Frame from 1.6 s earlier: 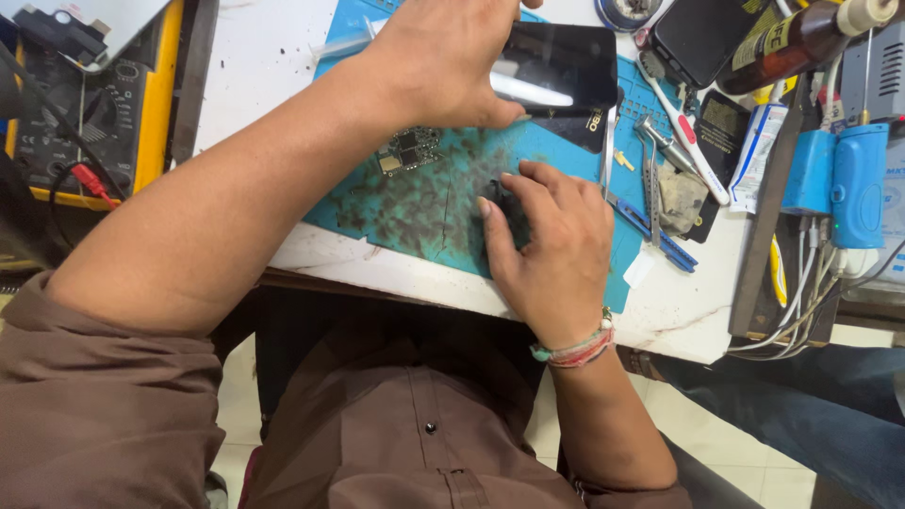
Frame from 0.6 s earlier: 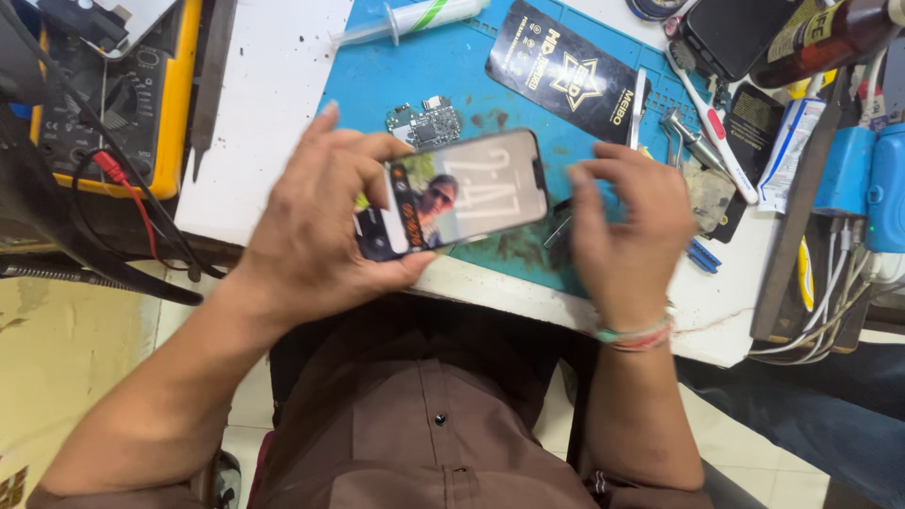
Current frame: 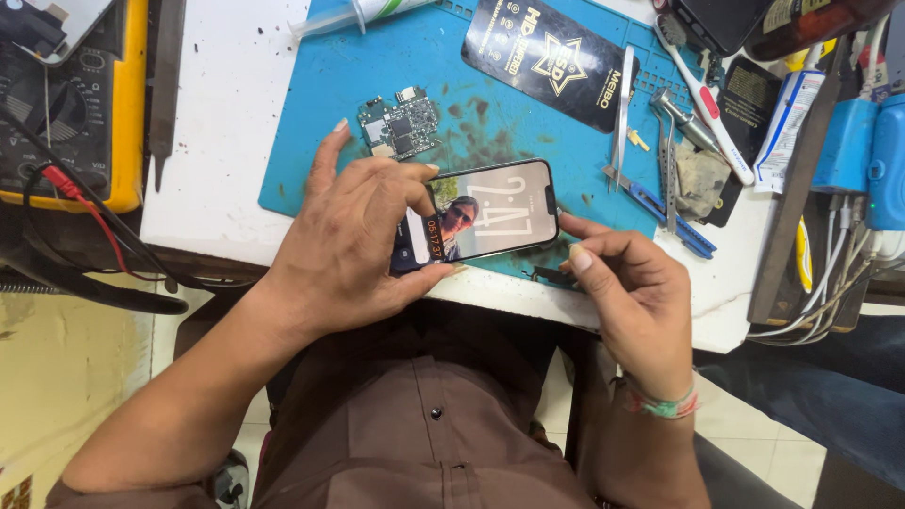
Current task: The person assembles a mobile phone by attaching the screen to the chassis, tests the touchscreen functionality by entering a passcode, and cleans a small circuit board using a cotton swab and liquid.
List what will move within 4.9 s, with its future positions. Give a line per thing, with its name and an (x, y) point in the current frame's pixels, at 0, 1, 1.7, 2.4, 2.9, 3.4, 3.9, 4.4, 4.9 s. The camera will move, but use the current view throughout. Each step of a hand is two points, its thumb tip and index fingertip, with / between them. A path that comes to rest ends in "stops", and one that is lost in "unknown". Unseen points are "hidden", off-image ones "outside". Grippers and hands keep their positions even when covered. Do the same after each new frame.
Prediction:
black smartphone: (467, 215) (465, 215) (450, 212) (431, 211) (440, 211) (461, 213) stops
small black flex cable part: (554, 274) (601, 237) (531, 210) (515, 204) (510, 194) (557, 188) (529, 200) stops
left hand: (453, 275)/(422, 200) (446, 261)/(417, 183) (425, 167)/(391, 130) (415, 160)/(389, 130) (426, 178)/(407, 144) (446, 194)/(449, 181) (471, 225)/(466, 185) (478, 248)/(470, 182) (481, 252)/(457, 201)
right hand: (579, 256)/(574, 255) (655, 222)/(643, 219) (547, 202)/(548, 187) (559, 176)/(566, 166) (510, 202)/(528, 195) (559, 189)/(563, 188) (546, 196)/(540, 180) (537, 184)/(545, 174) (547, 194)/(552, 178)

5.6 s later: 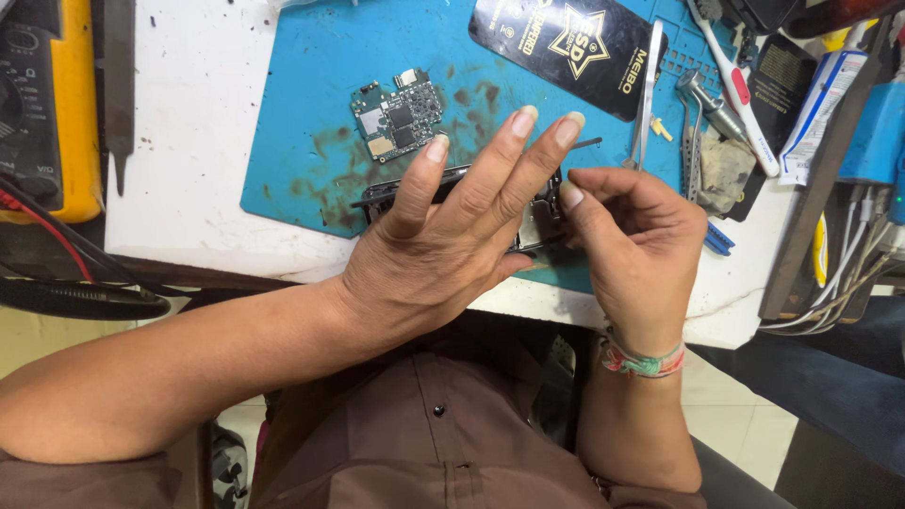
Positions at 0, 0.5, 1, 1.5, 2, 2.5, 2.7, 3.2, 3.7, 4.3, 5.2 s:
small black flex cable part: (556, 198) hidden hidden hidden hidden (558, 177) (551, 189) stops
straight steel tweezers: (646, 93) (646, 93) (646, 93) (646, 93) (646, 93) (646, 93) (646, 93) (646, 93) (646, 93) (656, 106) (702, 241)
curved perforated steel tweezers: (692, 156) (692, 156) (692, 156) (692, 156) (692, 156) (692, 156) (692, 156) (709, 153) (706, 194) (672, 189) (672, 189)
left hand: (505, 253)/(476, 189) (513, 248)/(511, 157) (515, 252)/(501, 159) (510, 255)/(491, 171) (521, 248)/(490, 157) (522, 248)/(483, 172) (524, 251)/(476, 183) (518, 260)/(501, 157) (515, 262)/(480, 188) (471, 212)/(427, 155) (465, 221)/(429, 167)
right hand: (572, 194)/(574, 178) (559, 176)/(585, 167) (559, 174)/(586, 163) (558, 174)/(586, 163) (554, 179)/(572, 169) (572, 182)/(578, 173) (587, 200)/(596, 186) (696, 185)/(715, 178) (763, 193)/(767, 198) (655, 175)/(685, 157) (701, 230)/(701, 222)

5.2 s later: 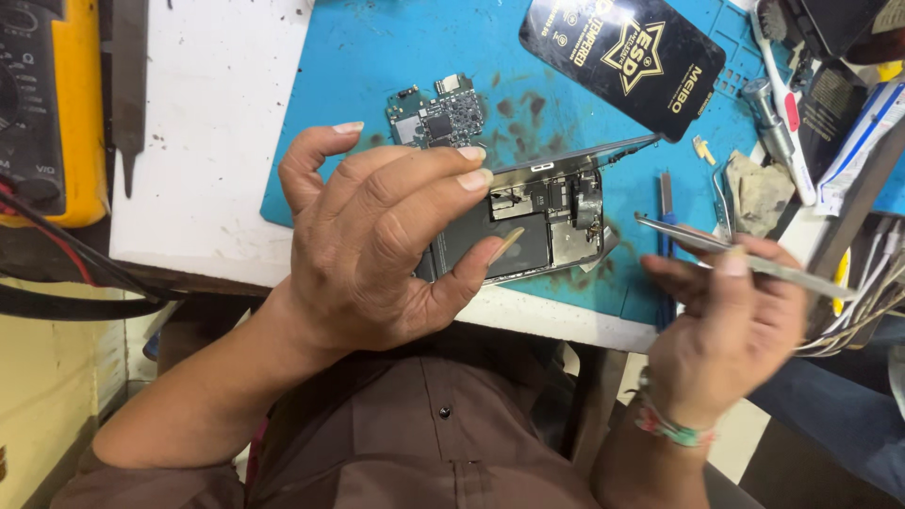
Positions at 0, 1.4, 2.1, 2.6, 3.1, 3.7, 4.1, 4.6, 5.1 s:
black smartphone: (509, 229) (501, 215) (501, 226) (501, 227) (505, 231) (513, 234) (515, 231) (525, 222) (529, 216)
small black flex cable part: (585, 198) (562, 208) (561, 209) (559, 209) (562, 208) hidden hidden hidden hidden
straight steel tweezers: (747, 259) (610, 262) (611, 267) (611, 267) (618, 270) (791, 287) (770, 279) (736, 285) (734, 284)
left hand: (503, 240)/(473, 189) (500, 236)/(467, 182) (498, 240)/(467, 189) (500, 239)/(469, 188) (501, 237)/(473, 187) (477, 297)/(488, 275) (491, 296)/(492, 211) (551, 275)/(540, 140) (549, 272)/(535, 134)
right hand: (752, 252)/(751, 242) (578, 225)/(592, 216) (578, 226)/(593, 214) (575, 226)/(590, 220) (587, 229)/(597, 227) (767, 247)/(791, 219) (735, 239)/(747, 217) (698, 246)/(715, 232) (694, 246)/(711, 233)

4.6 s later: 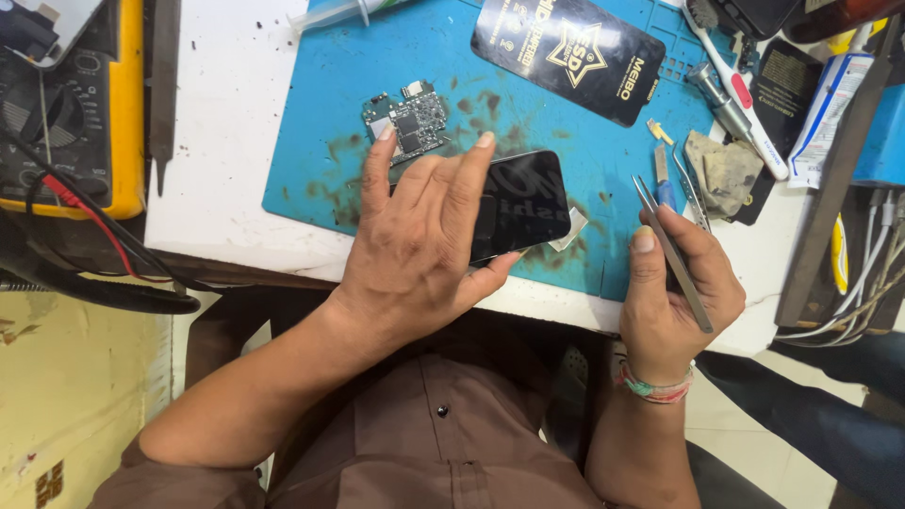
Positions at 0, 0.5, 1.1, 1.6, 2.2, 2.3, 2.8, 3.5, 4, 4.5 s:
black smartphone: (484, 209) (484, 205) (482, 206) (477, 198) (439, 118) (444, 137) (447, 162) (500, 198) (497, 190) (502, 186)
straight steel tweezers: (673, 254) (672, 255) (671, 255) (683, 256) (602, 258) (595, 254) (588, 249) (767, 220) (743, 197) (671, 219)
small green circuit board: (406, 122) (406, 122) (406, 122) (406, 122) (406, 122) (406, 122) (406, 122) (406, 122) (394, 118) (383, 121)
left hand: (516, 260)/(482, 138) (516, 259)/(474, 131) (504, 268)/(465, 139) (486, 256)/(450, 148) (450, 187)/(369, 73) (449, 209)/(381, 110) (459, 225)/(391, 138) (508, 249)/(478, 161) (513, 241)/(464, 135) (519, 241)/(471, 124)
right hand: (646, 229)/(661, 216) (643, 230)/(659, 218) (648, 229)/(659, 218) (665, 231)/(686, 220) (573, 245)/(592, 222) (568, 239)/(585, 216) (562, 231)/(579, 210) (777, 242)/(768, 232) (756, 221)/(744, 211) (647, 197)/(665, 184)

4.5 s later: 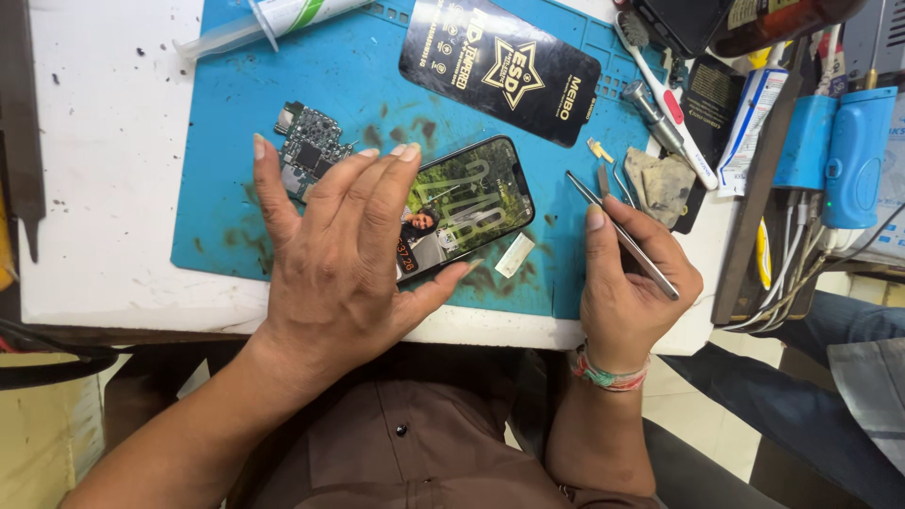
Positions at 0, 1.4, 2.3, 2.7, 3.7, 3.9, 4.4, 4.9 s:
straight steel tweezers: (622, 235) (695, 188) stops
left hand: (471, 270)/(407, 155) (300, 464)/(302, 339) (395, 299)/(335, 192) (402, 303)/(342, 196) (474, 273)/(477, 109) (473, 275)/(488, 108) (476, 272)/(493, 96) (478, 271)/(482, 88)
right hand: (598, 213)/(614, 198) (496, 259)/(531, 253) (350, 363)/(375, 269) (467, 288)/(520, 210) (494, 258)/(554, 194) stops

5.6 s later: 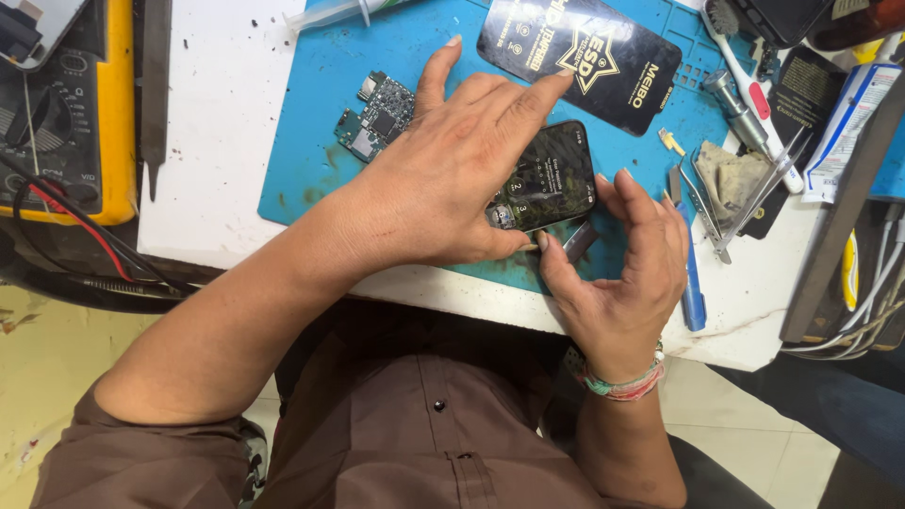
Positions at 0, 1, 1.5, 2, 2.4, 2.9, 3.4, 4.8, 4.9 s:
black smartphone: (509, 184) (506, 186) (505, 188) (544, 199) (592, 231) (533, 305) (529, 322) (541, 313) (542, 312)
left hand: (521, 252)/(556, 71) (526, 250)/(556, 70) (505, 257)/(491, 92) (528, 274)/(481, 145) (580, 350)/(527, 208) (484, 227)/(534, 151) (470, 274)/(523, 172) (476, 270)/(524, 162) (477, 268)/(522, 165)
right hand: (547, 236)/(619, 172) (545, 239)/(619, 172) (594, 245)/(658, 209) (629, 326)/(606, 232) (661, 247)/(600, 166) (593, 250)/(500, 240) (592, 260)/(484, 252) (599, 254)/(490, 235) (599, 254)/(491, 236)

